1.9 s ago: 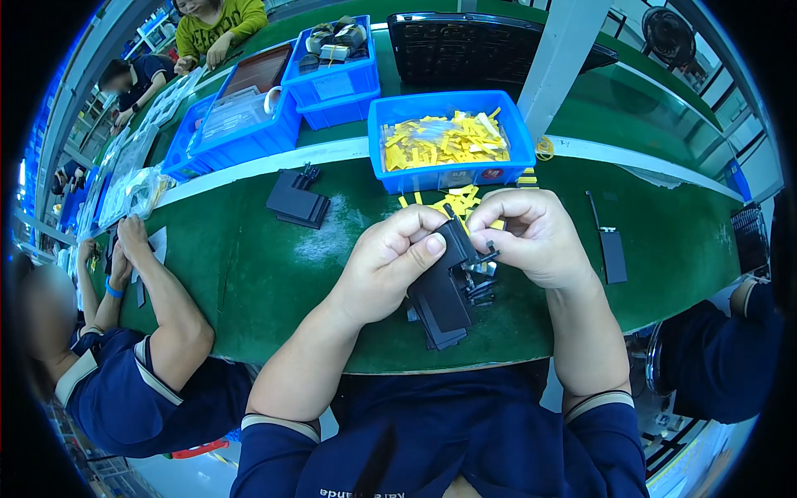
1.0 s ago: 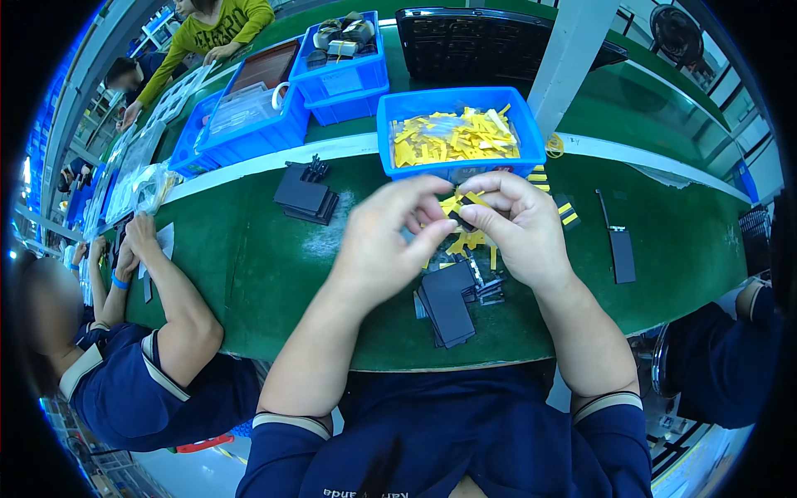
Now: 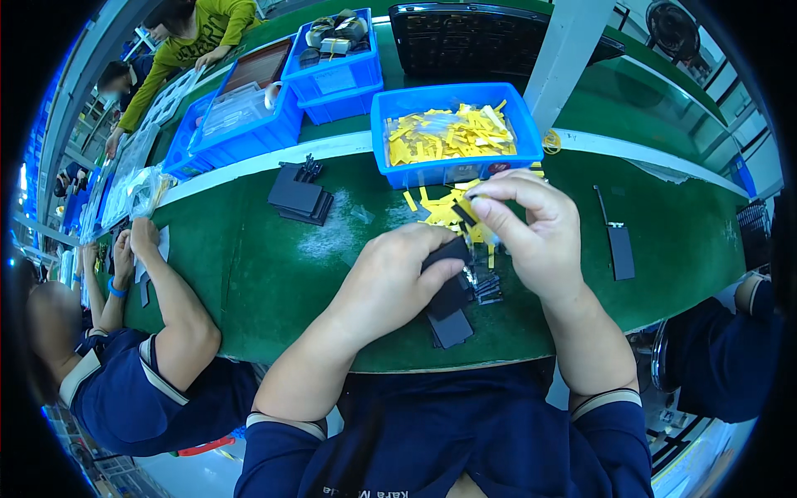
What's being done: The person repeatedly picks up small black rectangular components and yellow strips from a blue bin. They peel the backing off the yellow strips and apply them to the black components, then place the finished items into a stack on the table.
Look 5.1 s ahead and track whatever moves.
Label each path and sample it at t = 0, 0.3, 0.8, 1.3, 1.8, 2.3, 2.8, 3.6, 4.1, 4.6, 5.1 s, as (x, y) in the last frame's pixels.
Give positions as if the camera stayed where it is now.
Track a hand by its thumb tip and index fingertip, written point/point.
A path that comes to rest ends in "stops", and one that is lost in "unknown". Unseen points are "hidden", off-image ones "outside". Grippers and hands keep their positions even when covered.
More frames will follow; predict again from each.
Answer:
black L-shaped battery: (447, 274) (462, 261) (462, 264) (461, 266) (461, 266) (448, 253) (453, 248) stops
yellow-backed black adhesive strip: hidden hidden hidden hidden (488, 208) (487, 196) (486, 185) hidden hidden hidden hidden
left hand: (455, 266)/(449, 238) (452, 239)/(453, 225) (452, 244)/(454, 224) (450, 242)/(451, 225) (451, 243)/(451, 224) (435, 232)/(437, 213) (440, 227)/(440, 206) (452, 240)/(446, 218) (446, 232)/(439, 215) (442, 229)/(433, 211) (440, 228)/(433, 212)
right hand: (478, 205)/(476, 194) (478, 212)/(475, 201) (480, 213)/(477, 202) (479, 214)/(476, 203) (468, 218)/(469, 201) (476, 221)/(478, 205) (491, 204)/(492, 197) (468, 230)/(477, 219) (487, 201)/(499, 172) (494, 194)/(486, 180) (492, 194)/(486, 176)

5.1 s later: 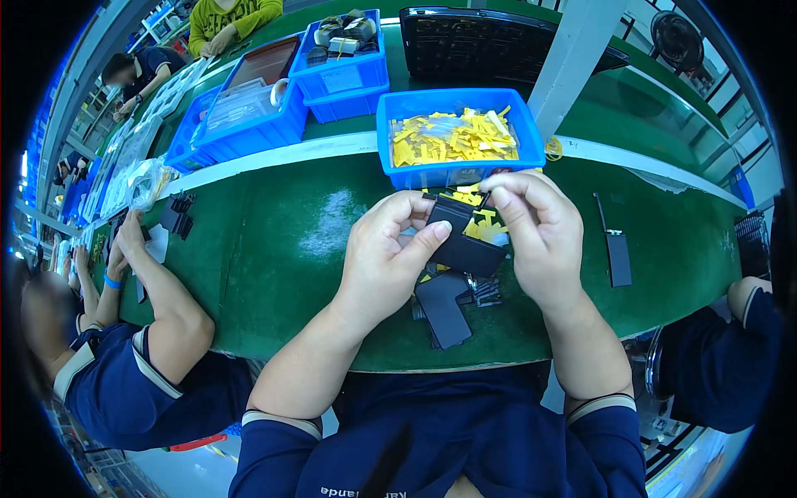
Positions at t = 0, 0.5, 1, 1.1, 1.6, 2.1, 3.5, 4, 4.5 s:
black L-shaped battery: (461, 245) (453, 260) (442, 257) (403, 231) (297, 210) stops
black L-shaped battery: (443, 306) (443, 306) (443, 306) (443, 306) (443, 306) (443, 306) (458, 267) (459, 269) (453, 258)
yellow-backed black adhesive strip: hidden (463, 217) (455, 217) (415, 182) hidden hidden hidden hidden hidden
yellow-backed black adhesive strip: hidden hidden hidden (475, 220) (458, 220) (469, 191) (464, 217) (466, 216) (466, 210)
left hand: (443, 229)/(437, 214) (437, 225)/(444, 218) (430, 217)/(436, 211) (393, 190)/(397, 182) (421, 218)/(419, 184) (403, 233)/(397, 214) (455, 243)/(454, 231) (458, 244)/(454, 229) (446, 235)/(444, 221)
right hand: (496, 198)/(490, 180) (481, 216)/(466, 200) (481, 221)/(468, 212) (480, 211)/(467, 194) (462, 222)/(462, 214) (482, 198)/(480, 192) (477, 220)/(473, 207) (471, 221)/(474, 211) (479, 224)/(476, 204)

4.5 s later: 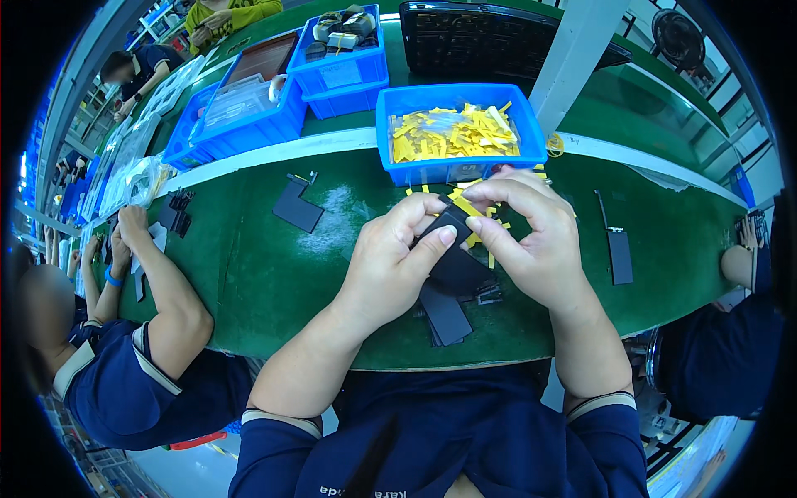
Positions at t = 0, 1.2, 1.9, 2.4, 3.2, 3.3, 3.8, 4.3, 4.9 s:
black L-shaped battery: (453, 255) (440, 238) (461, 254) (457, 243) (455, 244) (456, 245) (462, 259) (449, 277) (301, 208)
yellow-backed black adhesive strip: (467, 207) (442, 191) hidden hidden hidden hidden (465, 215) (466, 223) hidden
left hand: (446, 231)/(444, 217) (428, 211)/(425, 197) (462, 254)/(465, 200) (442, 223)/(445, 205) (443, 223)/(444, 207) (446, 224)/(449, 210) (447, 233)/(450, 204) (450, 239)/(460, 197) (293, 171)/(261, 162)
right hand: (480, 221)/(477, 200) (497, 199)/(497, 183) (472, 232)/(480, 224) (497, 198)/(501, 176) (492, 196)/(485, 188) (492, 196)/(487, 190) (486, 213)/(465, 212) (476, 216)/(470, 203) (466, 221)/(476, 219)

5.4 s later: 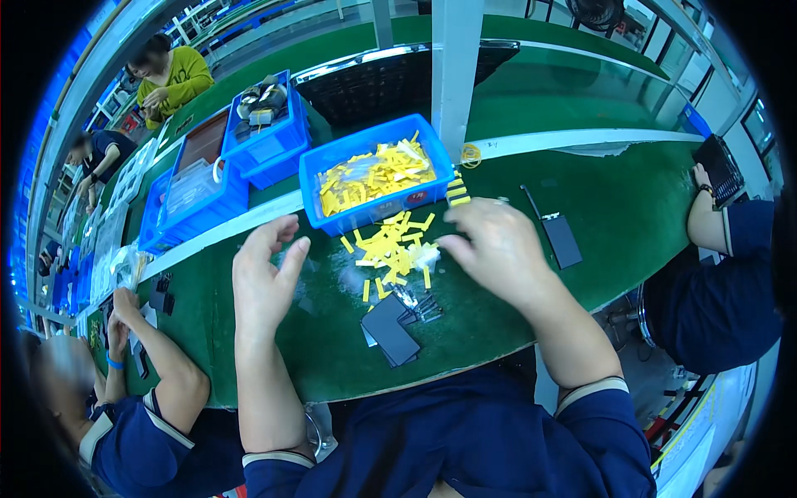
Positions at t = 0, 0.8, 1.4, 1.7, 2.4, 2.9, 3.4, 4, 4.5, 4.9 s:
sheet of yellow and black adhesive strips: hidden hidden hidden hidden (587, 7) (503, 270) (457, 244) (454, 248) (453, 254) (438, 287)
left hand: (302, 244)/(291, 220) (267, 6)/outside unknown
right hand: (448, 241)/(456, 224) (536, 246)/(552, 221) (534, 253)/(546, 232) (532, 257)/(544, 235) (548, 241)/(557, 218) (518, 260)/(505, 250) (485, 249)/(496, 205) (478, 250)/(477, 216) (484, 251)/(479, 230) (466, 301)/(460, 273)

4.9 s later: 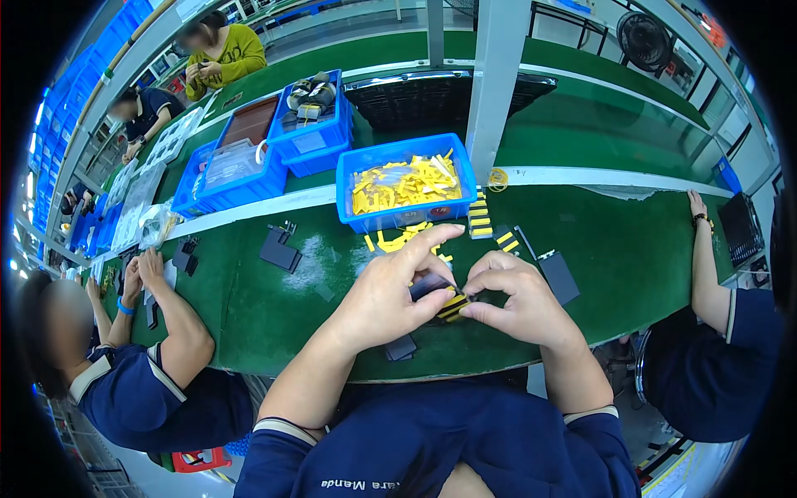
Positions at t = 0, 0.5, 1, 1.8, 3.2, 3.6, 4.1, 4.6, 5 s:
sheet of yellow and black adhesive strips: (442, 296) (465, 254) (467, 252) (469, 266) (468, 270) (468, 270) (468, 293) (481, 302) (490, 311)
left hand: (445, 295)/(457, 227) (454, 276)/(455, 250) (454, 275)/(453, 246) (456, 285)/(456, 238) (451, 290)/(464, 251) (449, 289)/(460, 250) (457, 297)/(468, 255) (474, 305)/(485, 264) (482, 310)/(498, 272)
right hand: (465, 313)/(465, 287) (464, 275)/(464, 266) (484, 262)/(484, 230) (490, 245)/(487, 235) (492, 256)/(492, 227) (498, 255)/(498, 239) (492, 261)/(492, 254) (506, 272)/(506, 265) (515, 282)/(516, 277)

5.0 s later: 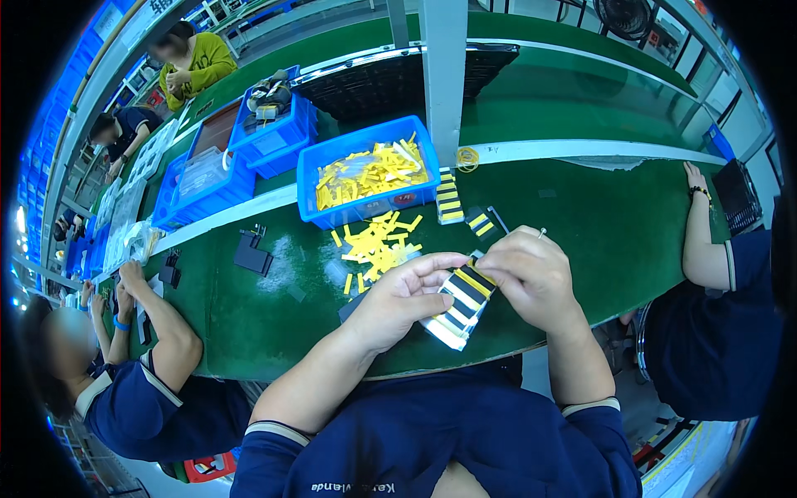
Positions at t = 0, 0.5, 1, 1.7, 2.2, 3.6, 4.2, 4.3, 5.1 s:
black rectangular battery with flex cable: (540, 253) (540, 253) (540, 253) (541, 262) hidden (342, 284) (342, 284) (338, 284) (325, 276)
yellow-backed black adhesive strip: hidden (482, 281) (504, 299) (551, 297) (583, 283) (377, 256) (375, 247) stops
left hand: (451, 302)/(468, 259) (466, 291)/(467, 266) (464, 287)/(469, 260) (532, 277)/(520, 240) (531, 273)/(537, 249) (370, 263)/(380, 252) (376, 266)/(381, 248) (374, 267)/(375, 246) (356, 255)/(361, 241)
right hand: (487, 269)/(485, 264) (487, 275)/(486, 268) (510, 295)/(515, 290) (560, 282)/(555, 282) (599, 278)/(594, 273) (377, 245)/(375, 235) (380, 246)/(379, 238) (378, 246)/(379, 236) (396, 227)/(393, 227)

